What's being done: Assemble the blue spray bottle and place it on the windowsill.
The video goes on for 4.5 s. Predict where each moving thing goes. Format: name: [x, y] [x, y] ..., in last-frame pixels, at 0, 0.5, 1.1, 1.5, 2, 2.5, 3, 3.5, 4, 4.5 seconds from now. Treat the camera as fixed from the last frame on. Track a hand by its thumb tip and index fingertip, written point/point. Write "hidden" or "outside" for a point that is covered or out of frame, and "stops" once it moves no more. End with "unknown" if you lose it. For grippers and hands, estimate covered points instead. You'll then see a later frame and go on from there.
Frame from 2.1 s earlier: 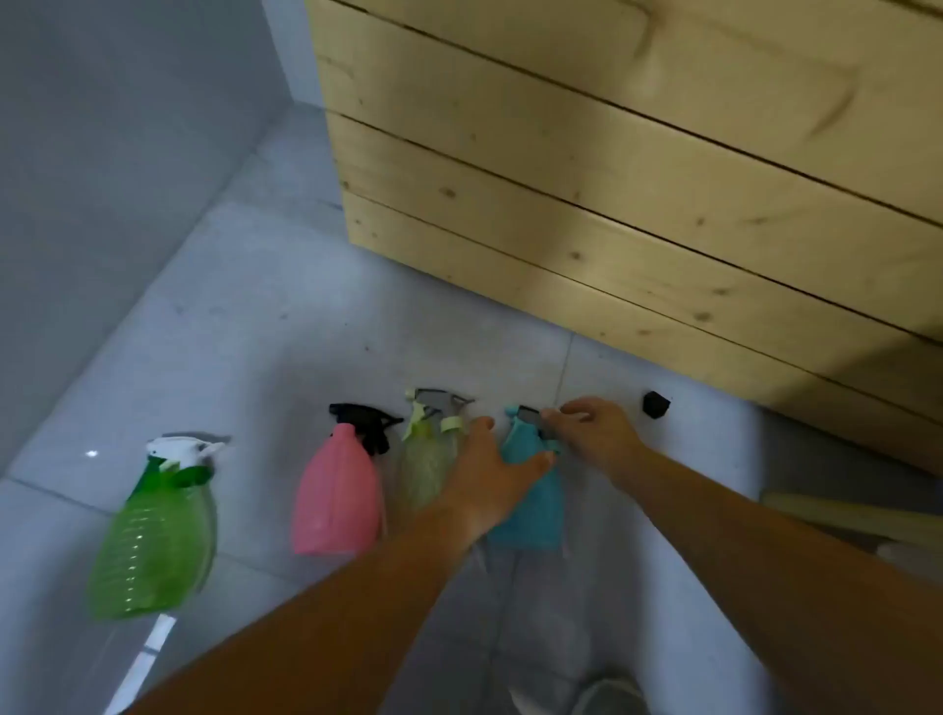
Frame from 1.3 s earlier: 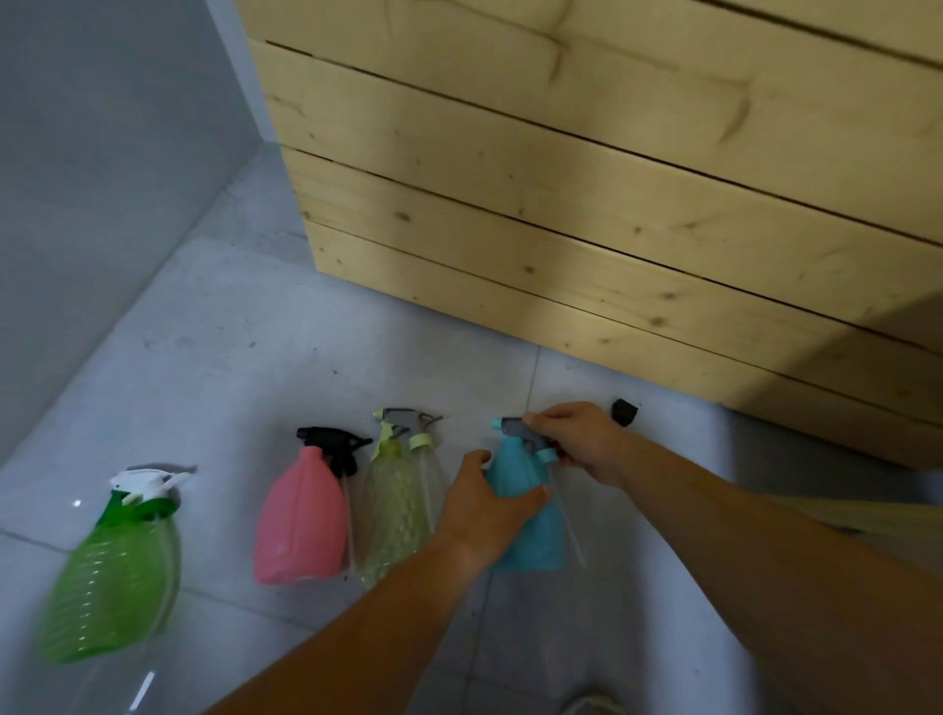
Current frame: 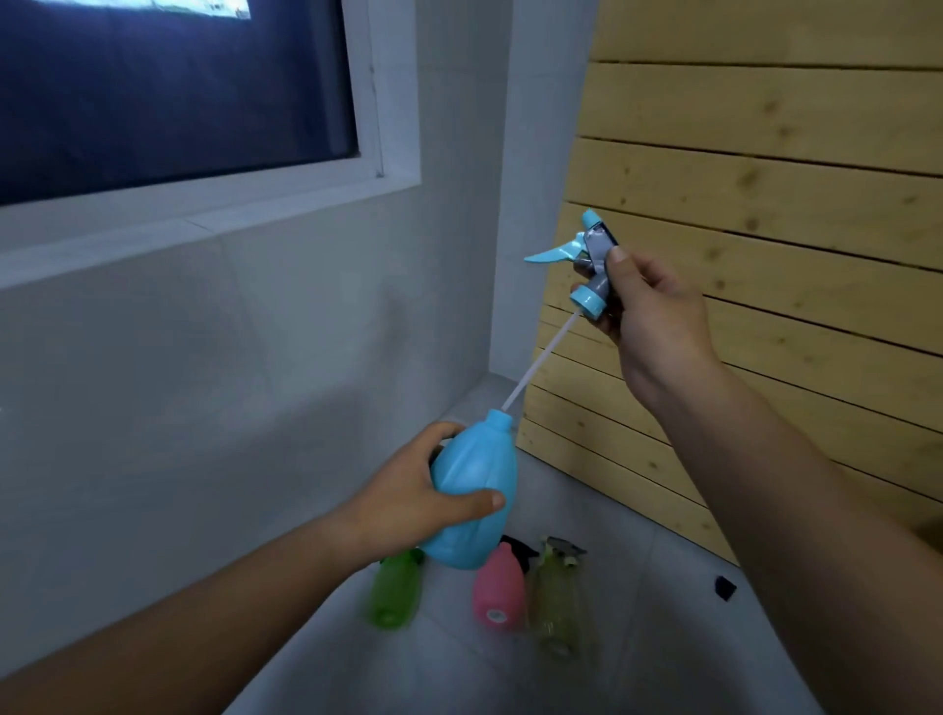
blue bottle body: [474, 489] [484, 468] [478, 474] [473, 469] [485, 465] [489, 453] [492, 454] [503, 450] [488, 457] [493, 464]
blue and grey spray head: [592, 255] [514, 345] [525, 355] [504, 356] [501, 352] [504, 340] [507, 342] [506, 336] [496, 343] [490, 346]
left hand: [501, 500]/[485, 437] [513, 474]/[496, 419] [511, 470]/[512, 414] [513, 438]/[488, 413] [506, 459]/[484, 421] [501, 454]/[484, 423] [503, 452]/[483, 432] [500, 446]/[490, 441] [511, 456]/[494, 442] [525, 450]/[502, 444]
right hand: [616, 250]/[600, 247] [518, 353]/[514, 352] [515, 401]/[504, 368] [496, 384]/[490, 387] [496, 379]/[491, 387] [499, 365]/[494, 370] [505, 369]/[495, 376] [505, 360]/[492, 371] [494, 370]/[490, 379] [492, 372]/[482, 382]

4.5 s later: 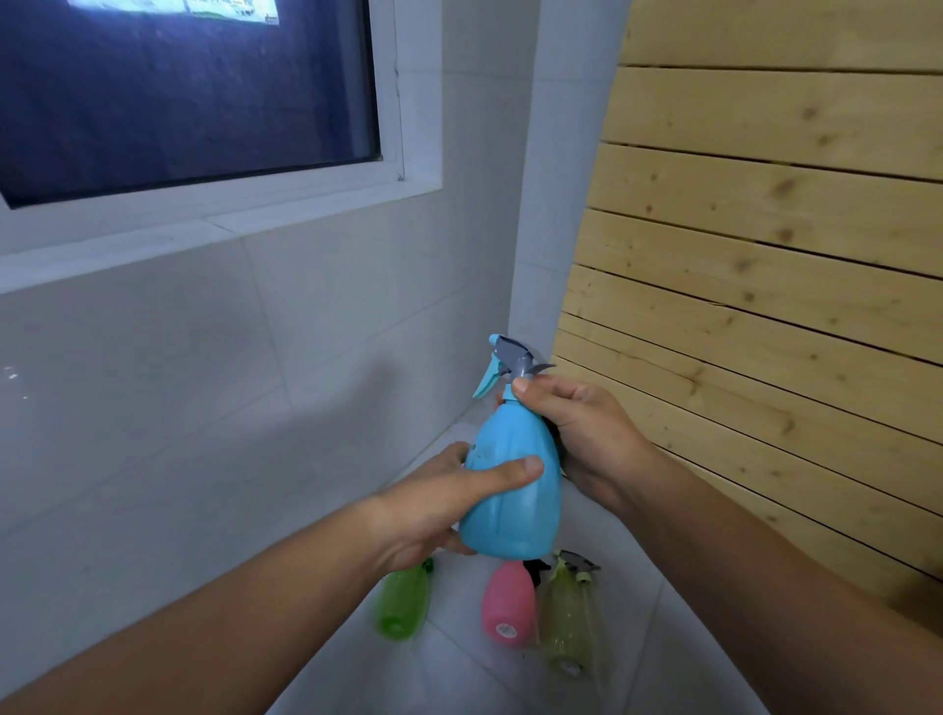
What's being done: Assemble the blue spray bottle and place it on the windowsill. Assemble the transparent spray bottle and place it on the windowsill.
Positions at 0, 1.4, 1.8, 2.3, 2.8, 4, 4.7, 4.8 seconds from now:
blue bottle body: [511, 482] [510, 471] [499, 453] [418, 317] [345, 162] [322, 170] stops
blue and grey spray head: [511, 358] [512, 335] [499, 316] [366, 181] [324, 40] [294, 64] stops
left hand: [546, 468]/[520, 459] [520, 433]/[536, 429] [504, 413]/[509, 408] [400, 303]/[388, 299] [337, 145]/[321, 138] [303, 124]/[273, 138] [535, 458]/[513, 458] [542, 497]/[517, 493]
right hand: [512, 384]/[501, 395] [525, 363]/[498, 378] [522, 354]/[501, 359] [421, 308]/[432, 265] [357, 154]/[362, 127] [374, 177]/[385, 159] [578, 447]/[584, 446] [590, 480]/[598, 481]

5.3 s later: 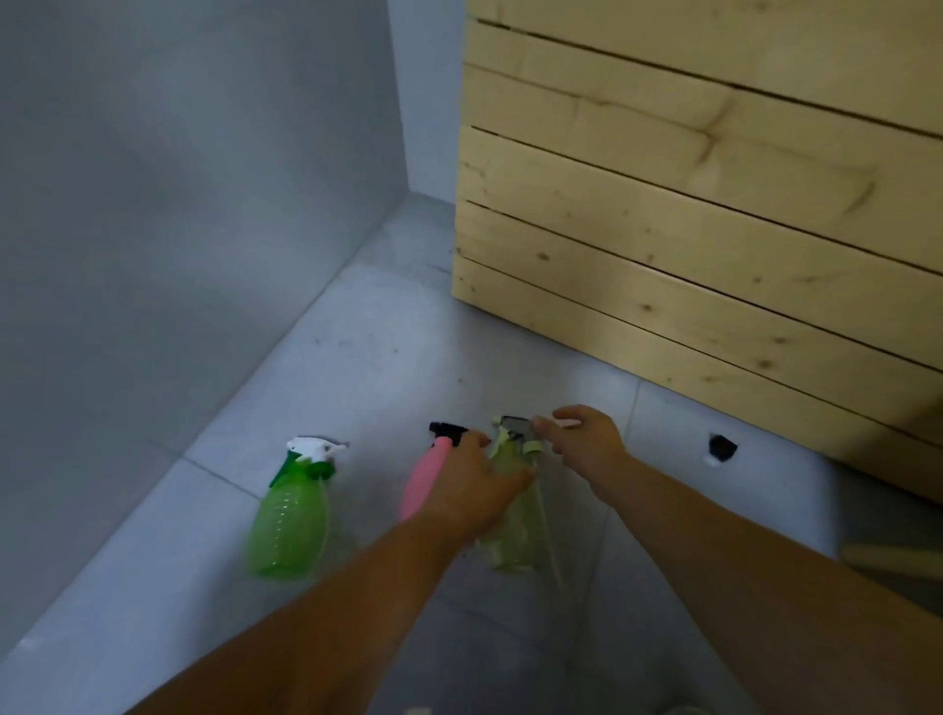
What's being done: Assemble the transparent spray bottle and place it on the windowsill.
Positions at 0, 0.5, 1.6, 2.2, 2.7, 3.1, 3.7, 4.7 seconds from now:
transparent yellowish bottle body: [514, 509] [527, 511] [532, 472] [325, 424] outside outside hidden hidden
light green and grey spray head: [517, 431] [520, 431] [544, 386] outside hidden hidden hidden hidden
left hand: [534, 464]/[500, 450] [549, 490]/[507, 450] [559, 458]/[514, 413] [382, 441]/[338, 328] unknown
right hand: [530, 416]/[551, 416] [522, 422]/[545, 418] [543, 380]/[547, 387] outside unknown

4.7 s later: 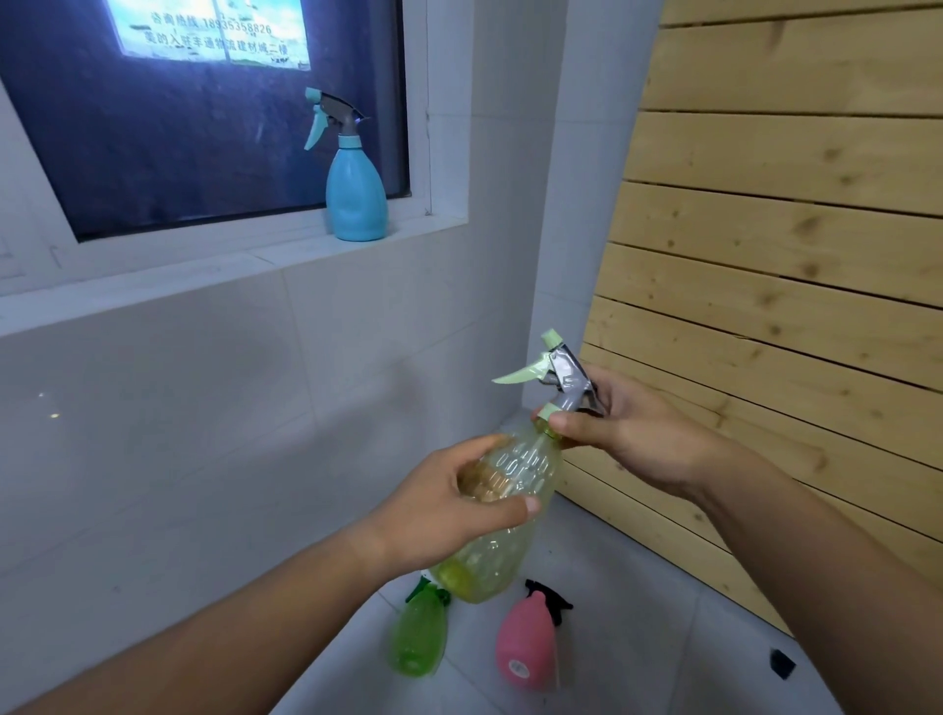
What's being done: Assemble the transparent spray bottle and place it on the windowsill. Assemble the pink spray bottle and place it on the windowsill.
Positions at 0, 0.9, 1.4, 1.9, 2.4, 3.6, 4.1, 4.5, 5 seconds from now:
transparent yellowish bottle body: [501, 512] [509, 514] [509, 495] [427, 380] [292, 213] [274, 197] stops
light green and grey spray head: [564, 372] [558, 370] [557, 359] [395, 237] [269, 65] [225, 76] stops
left hand: [541, 503]/[536, 445] [546, 496]/[545, 448] [545, 488]/[540, 433] [422, 362]/[429, 317] [278, 211]/[277, 177] [263, 197]/[256, 180] [293, 216]/[268, 213] [471, 416]/[454, 414] [536, 576]/[509, 570]
right hand: [544, 419]/[534, 391] [546, 408]/[543, 401] [549, 403]/[537, 387] [455, 386]/[452, 345] [305, 218]/[306, 191] [284, 207]/[286, 181] [360, 251]/[367, 237] [526, 410]/[532, 403] [573, 565]/[581, 568]

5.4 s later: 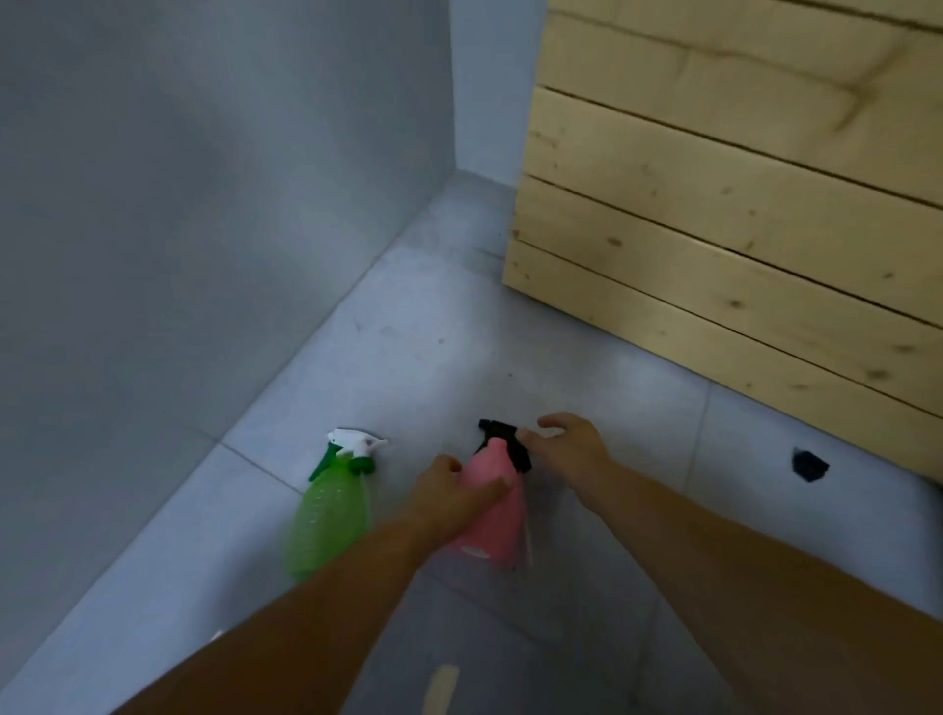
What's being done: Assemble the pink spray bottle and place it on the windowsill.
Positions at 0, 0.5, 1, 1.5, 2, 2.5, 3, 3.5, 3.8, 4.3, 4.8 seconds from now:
pink bottle body: [492, 503] [487, 503] [475, 480] [373, 559] hidden hidden hidden hidden hidden hidden hidden
black spray head: [508, 439] [512, 449] [519, 419] outside hidden hidden hidden hidden hidden hidden hidden
left hand: [506, 477]/[462, 465] [503, 482]/[467, 466] [491, 461]/[457, 431] [420, 504]/[393, 386] unknown
right hand: [515, 430]/[535, 425] [508, 440]/[526, 442] [517, 403]/[517, 406] outside unknown

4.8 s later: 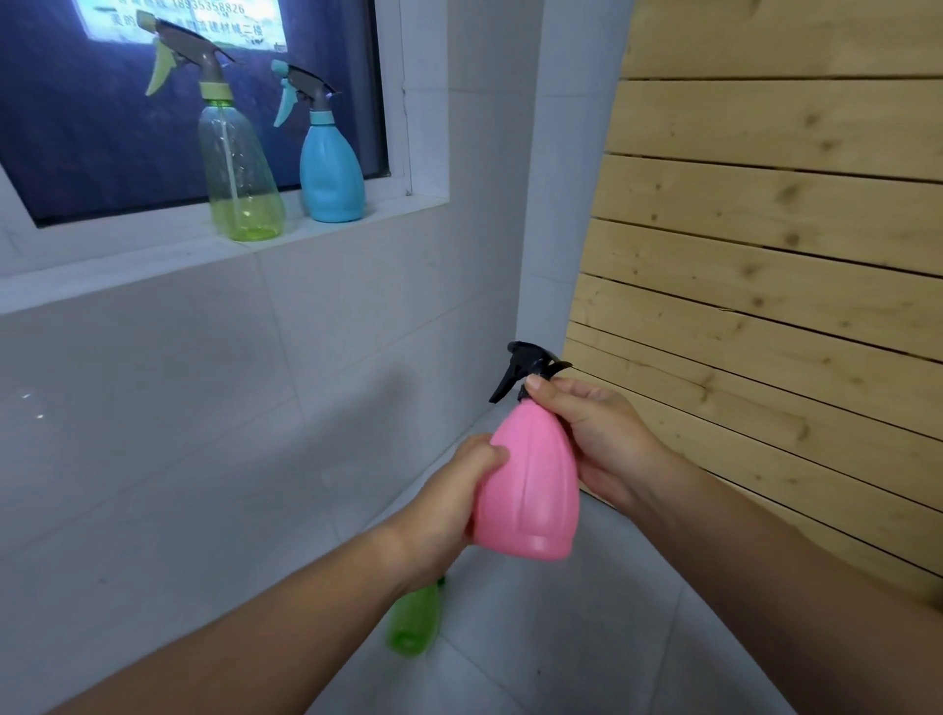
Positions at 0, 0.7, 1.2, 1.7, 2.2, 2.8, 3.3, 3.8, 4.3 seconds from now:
pink bottle body: [528, 482] [515, 492] [516, 493] [509, 499] [474, 427] [268, 267] [127, 202] stops
black spray head: [530, 364] [517, 366] [514, 362] [515, 368] [457, 295] [200, 108] [56, 51] [37, 65] [42, 64]
left hand: [513, 453]/[519, 451] [532, 449]/[525, 449] [520, 441]/[534, 458] [529, 449]/[512, 450] [451, 401]/[466, 382] [254, 271]/[238, 241] [109, 203]/[91, 169] [105, 203]/[79, 175] [110, 205]/[61, 180]
right hand: [520, 383]/[525, 396] [512, 390]/[503, 401] [522, 382]/[512, 402] [521, 390]/[501, 410] [499, 392]/[481, 370] [283, 249]/[286, 229] [149, 194]/[153, 170] [134, 195]/[146, 171] [139, 192]/[169, 158]

